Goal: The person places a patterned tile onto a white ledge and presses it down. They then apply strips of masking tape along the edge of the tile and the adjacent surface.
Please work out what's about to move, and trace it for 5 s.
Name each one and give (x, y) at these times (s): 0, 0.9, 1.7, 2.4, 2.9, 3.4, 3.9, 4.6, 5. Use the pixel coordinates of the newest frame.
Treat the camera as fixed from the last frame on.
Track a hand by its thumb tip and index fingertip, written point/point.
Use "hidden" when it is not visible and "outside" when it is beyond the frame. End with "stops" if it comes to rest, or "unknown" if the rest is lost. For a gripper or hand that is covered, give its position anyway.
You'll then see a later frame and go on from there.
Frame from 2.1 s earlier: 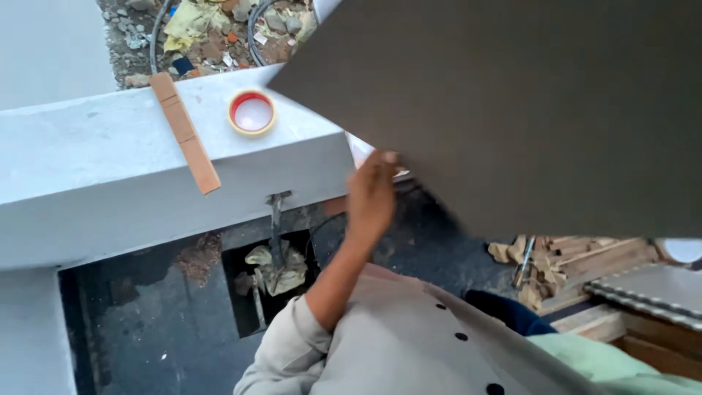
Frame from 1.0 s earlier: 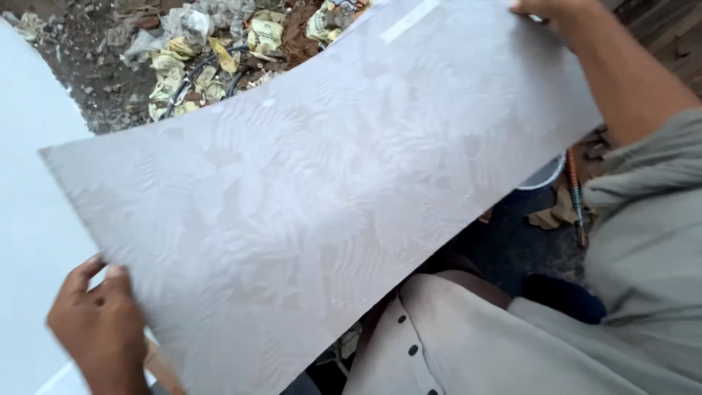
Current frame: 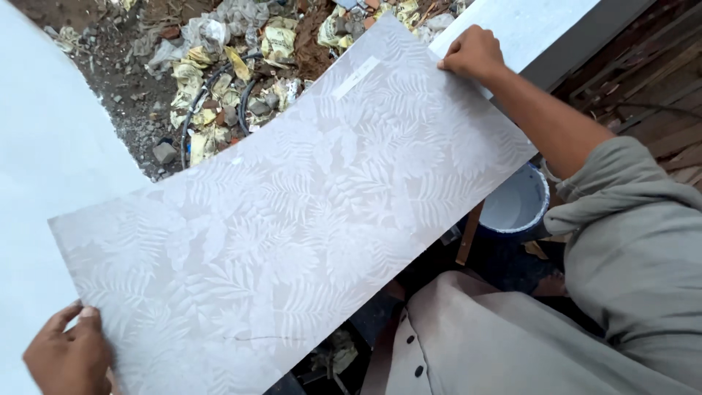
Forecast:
grey leaf-patterned tile sheet: (291, 230) (329, 186) (316, 170) (332, 155) (313, 164) (316, 164) (312, 164) (301, 178) (310, 163)
left hand: (94, 310)/(89, 308) (219, 330)/(201, 332) (229, 337)/(223, 340) (237, 329)/(231, 334) (233, 324)/(226, 324) (249, 338)/(243, 335) (246, 340)/(243, 336) (244, 345)/(241, 339) (244, 341)/(242, 333)
right hand: (441, 66)/(452, 59) (492, 86)/(497, 80) (523, 105)/(519, 98) (549, 106)/(552, 87) (540, 84)/(531, 74) (551, 67)/(549, 53) (551, 74)/(551, 56) (545, 86)/(547, 68) (557, 64)/(564, 40)

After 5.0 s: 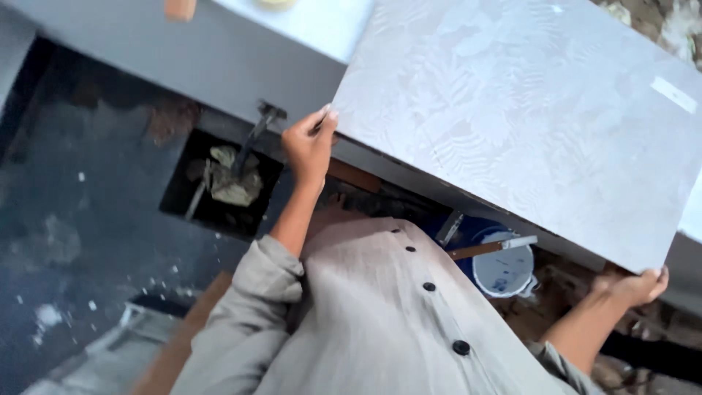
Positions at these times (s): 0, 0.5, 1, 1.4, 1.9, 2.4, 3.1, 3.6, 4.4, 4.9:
grey leaf-patterned tile sheet: (526, 104) (517, 111) (525, 110) (548, 128) (537, 97) (533, 99) (513, 96) (511, 83) (501, 85) (504, 86)
left hand: (335, 112)/(331, 104) (331, 116)/(321, 108) (323, 118)/(319, 111) (332, 112)/(329, 110) (331, 104)/(328, 97) (338, 111)/(338, 101) (333, 102)/(328, 95) (325, 101)/(321, 93) (327, 99)/(320, 95) (315, 100)/(307, 85)
right hand: (652, 271)/(670, 268) (635, 262)/(647, 264) (629, 270)/(639, 267) (645, 276)/(651, 266) (645, 255)/(654, 257) (649, 255)/(672, 271) (647, 258)/(663, 262) (641, 245)/(651, 246) (652, 240)/(655, 240) (648, 241)/(652, 244)

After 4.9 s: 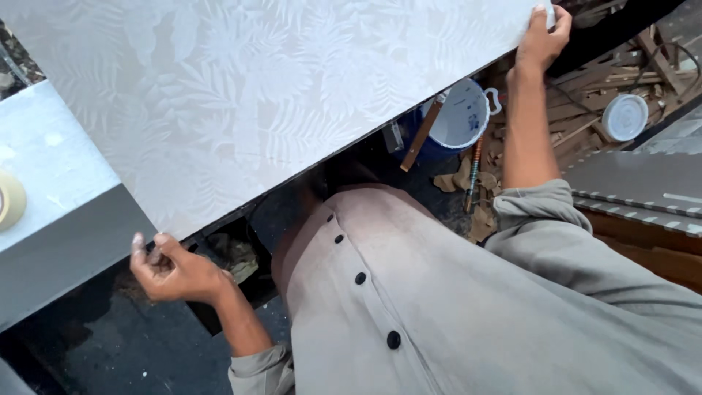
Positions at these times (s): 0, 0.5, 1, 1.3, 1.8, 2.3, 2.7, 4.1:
grey leaf-patterned tile sheet: (285, 38) (309, 39) (269, 73) (284, 41) (306, 38) (294, 42) (290, 34) (314, 40)
left hand: (160, 236)/(139, 235) (194, 224)/(163, 225) (186, 238)/(166, 233) (172, 241)/(157, 234) (189, 240)/(165, 235) (236, 198)/(210, 187) (300, 155)/(271, 117) (292, 171)/(268, 127)

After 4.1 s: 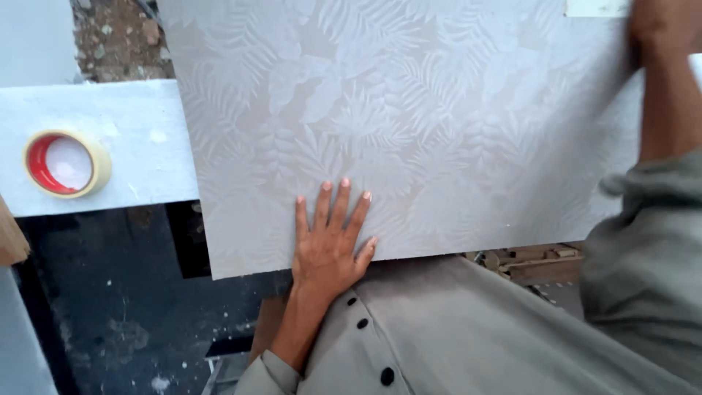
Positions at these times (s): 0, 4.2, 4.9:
grey leaf-patterned tile sheet: (422, 99) (384, 65) (407, 77)
left hand: (374, 239)/(369, 195) outside outside
right hand: (575, 30)/(591, 13) (444, 131)/(473, 89) (606, 117)/(643, 98)

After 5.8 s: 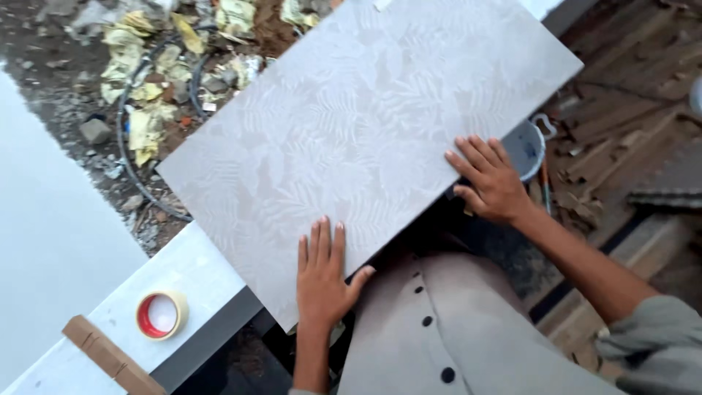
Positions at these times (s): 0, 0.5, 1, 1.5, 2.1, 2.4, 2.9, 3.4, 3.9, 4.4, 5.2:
grey leaf-patterned tile sheet: (367, 137) (352, 140) (366, 124) (413, 112) (423, 101) (403, 109) (377, 102) (375, 143) (357, 146) (363, 168) (366, 172)
left hand: (360, 255)/(329, 215) (351, 270)/(329, 233) (361, 71)/(346, 45) outside outside outside (399, 19)/outside (286, 245)/(258, 234) (290, 303)/(263, 305) (278, 303)/(254, 303) (294, 322)/(286, 331)
right hand: (459, 175)/(456, 138) (478, 131)/(471, 103) (477, 126)/(519, 86) (478, 142)/(527, 96) (483, 142)/(527, 97) (500, 109)/(522, 89) (498, 109)/(510, 92) (530, 88)/(540, 74) (538, 93)/(541, 74) (540, 86)/(539, 77) (432, 49)/(429, 32)

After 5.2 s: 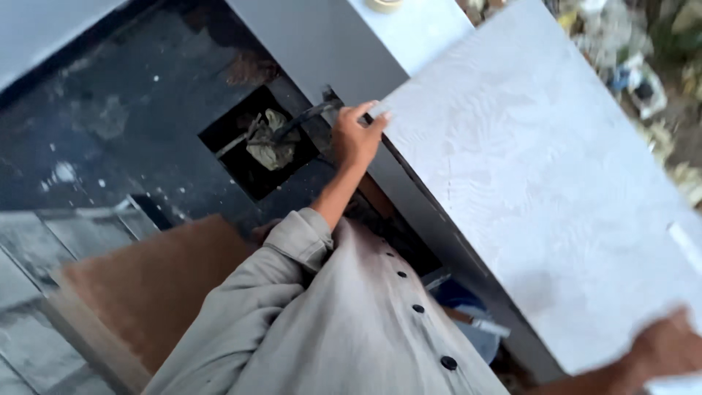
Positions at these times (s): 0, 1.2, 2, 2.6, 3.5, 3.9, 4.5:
grey leaf-patterned tile sheet: (559, 208) (532, 212) (538, 182) (545, 172) (532, 31) stops
masking tape roll with red core: (384, 3) (384, 3) (384, 3) (384, 3) (392, 31) (401, 64) (403, 82)
left hand: (385, 114)/(370, 104) (402, 168)/(385, 134) (364, 100)/(369, 94) (367, 40)/(360, 17) (362, 19)/(366, 2) (361, 38)/(372, 21) (338, 50)/(401, 57)
right hand: (644, 283)/(661, 280) (557, 83)/(592, 74) (568, 33)/(591, 23) (496, 106)/(522, 82) (393, 97)/(417, 84) (356, 63)/(382, 49) (376, 76)/(399, 69)

